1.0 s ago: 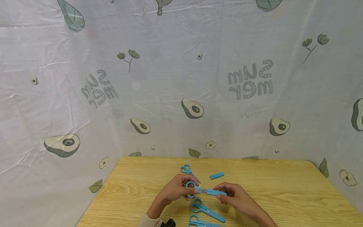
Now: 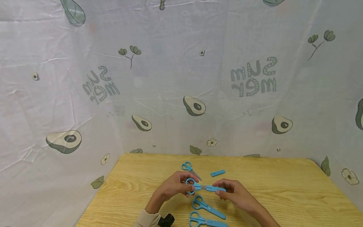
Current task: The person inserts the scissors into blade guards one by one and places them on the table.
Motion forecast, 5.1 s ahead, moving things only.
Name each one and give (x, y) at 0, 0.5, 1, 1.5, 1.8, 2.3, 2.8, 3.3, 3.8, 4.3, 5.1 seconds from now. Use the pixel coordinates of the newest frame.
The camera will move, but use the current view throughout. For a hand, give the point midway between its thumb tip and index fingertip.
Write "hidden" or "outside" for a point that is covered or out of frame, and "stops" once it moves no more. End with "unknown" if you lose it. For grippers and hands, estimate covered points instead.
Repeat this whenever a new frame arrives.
left hand: (200, 185) (201, 185) (201, 185) (201, 184) (202, 184) (203, 186) (202, 185) (203, 186) (204, 187) (206, 188) (208, 189)

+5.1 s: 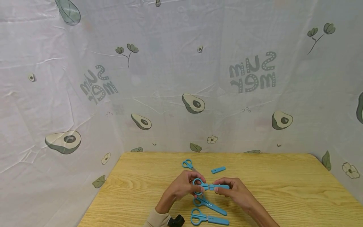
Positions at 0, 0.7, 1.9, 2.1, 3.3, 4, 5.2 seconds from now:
left hand: (208, 187) (208, 187) (207, 184) (207, 183) (202, 185) (203, 178) (201, 181)
right hand: (217, 186) (215, 186) (216, 185) (217, 185) (224, 190) (223, 182) (226, 187)

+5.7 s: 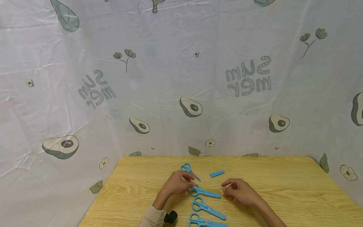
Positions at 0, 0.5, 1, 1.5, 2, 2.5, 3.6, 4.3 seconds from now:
left hand: (198, 183) (197, 179) (192, 177) (185, 177) (179, 174) (179, 173) (181, 171) (183, 169)
right hand: (226, 188) (227, 183) (232, 182) (239, 182) (246, 182) (247, 181) (243, 178) (235, 173)

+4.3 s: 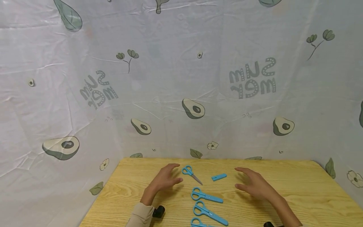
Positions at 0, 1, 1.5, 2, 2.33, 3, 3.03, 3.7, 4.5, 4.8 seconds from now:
left hand: (184, 171) (188, 168) (191, 167) (193, 168) (194, 168) (195, 172) (195, 172) (194, 174) (191, 176) (188, 177)
right hand: (237, 177) (230, 175) (227, 174) (223, 174) (222, 176) (222, 180) (222, 180) (224, 184) (226, 183) (227, 183)

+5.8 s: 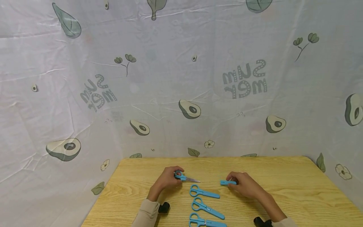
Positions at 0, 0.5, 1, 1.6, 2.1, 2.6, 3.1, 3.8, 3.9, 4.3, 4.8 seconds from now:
blue blade guard: (228, 183) (232, 186) (234, 187) (232, 184) (239, 186) (240, 185) (235, 182) (230, 179) (230, 179) (227, 178) (224, 179)
right hand: (230, 184) (233, 188) (235, 188) (233, 185) (240, 186) (242, 184) (237, 181) (233, 178) (232, 178) (230, 177) (227, 178)

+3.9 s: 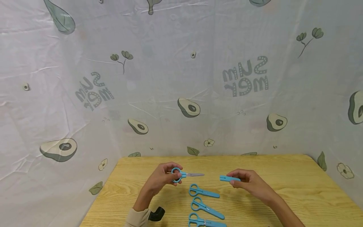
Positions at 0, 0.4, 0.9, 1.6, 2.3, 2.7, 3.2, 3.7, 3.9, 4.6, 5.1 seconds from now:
blue-handled scissors: (184, 175) (186, 175) (188, 176) (192, 177) (195, 178) (197, 178) (199, 178) stops
blue blade guard: (230, 179) (227, 178) (224, 179) (222, 179) (219, 180) (219, 179) (216, 179) stops
left hand: (186, 172) (187, 172) (189, 173) (193, 174) (196, 174) (198, 175) (199, 175) (200, 175) (200, 175) (202, 176) (204, 176)
right hand: (232, 178) (230, 177) (227, 178) (225, 178) (222, 179) (221, 179) (218, 179) (218, 178) (217, 179) (216, 179) (214, 177)

